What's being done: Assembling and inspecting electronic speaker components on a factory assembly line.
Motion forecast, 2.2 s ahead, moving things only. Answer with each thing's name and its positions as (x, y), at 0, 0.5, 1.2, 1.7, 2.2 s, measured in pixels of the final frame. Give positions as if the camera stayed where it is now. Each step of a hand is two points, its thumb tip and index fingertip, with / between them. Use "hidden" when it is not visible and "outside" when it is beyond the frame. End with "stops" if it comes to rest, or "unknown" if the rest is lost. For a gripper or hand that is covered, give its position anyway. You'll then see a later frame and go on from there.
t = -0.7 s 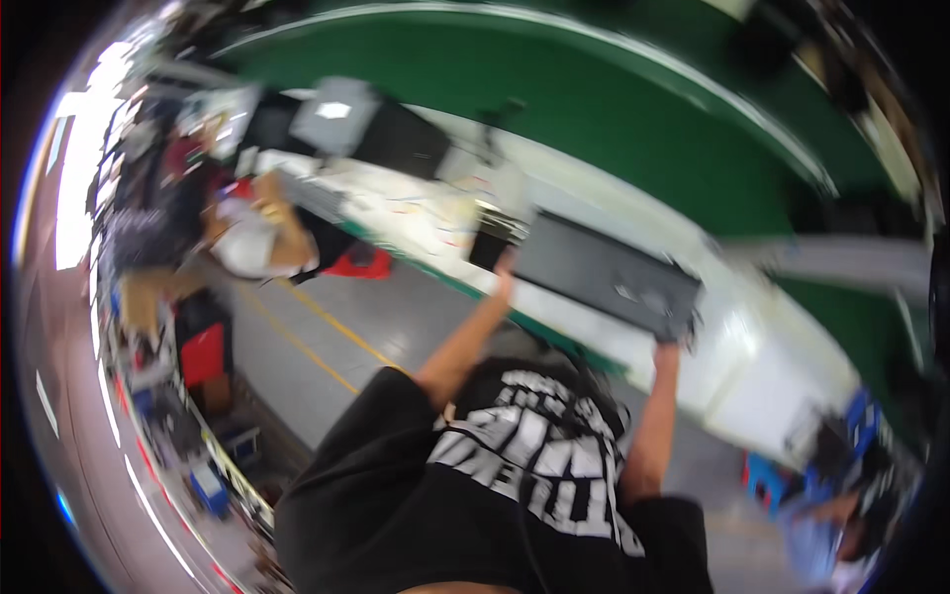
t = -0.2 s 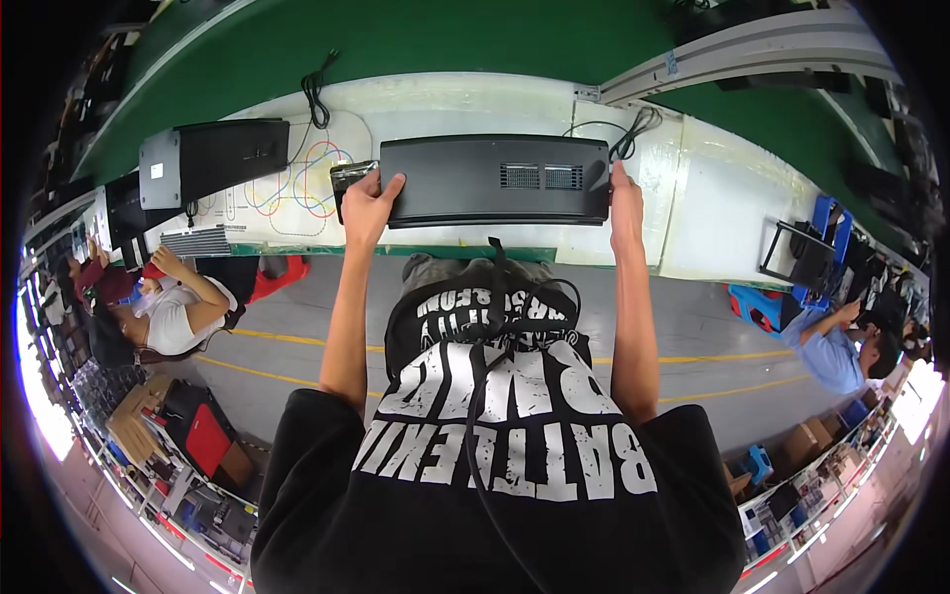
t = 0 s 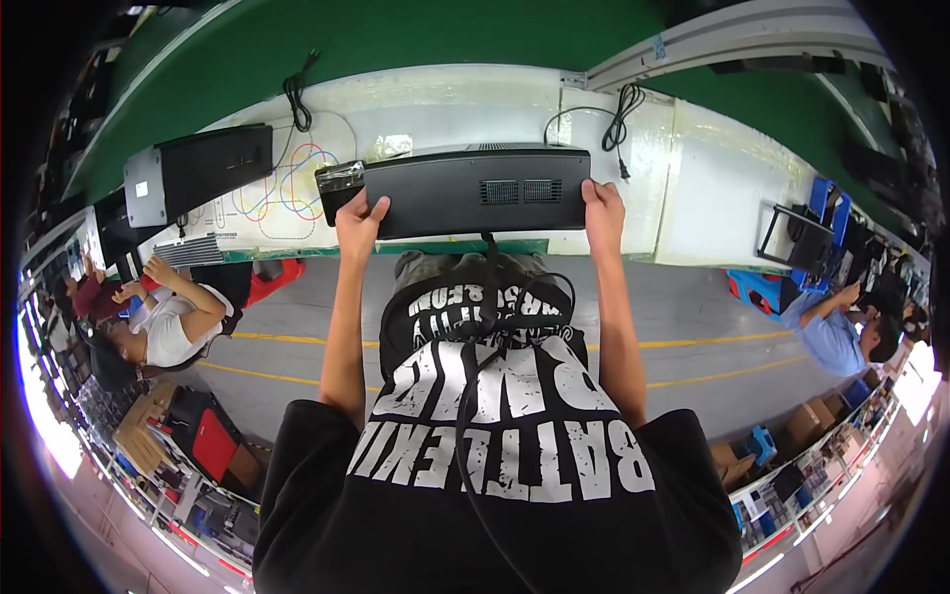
left hand: (386, 197)/(379, 184) (362, 199)/(364, 190) (366, 198)/(355, 191) (363, 192)/(360, 187) (352, 195)/(353, 189)
right hand: (587, 179)/(584, 190) (595, 167)/(592, 187) (615, 205)/(611, 204) (616, 213)/(613, 212) (613, 215)/(611, 213)

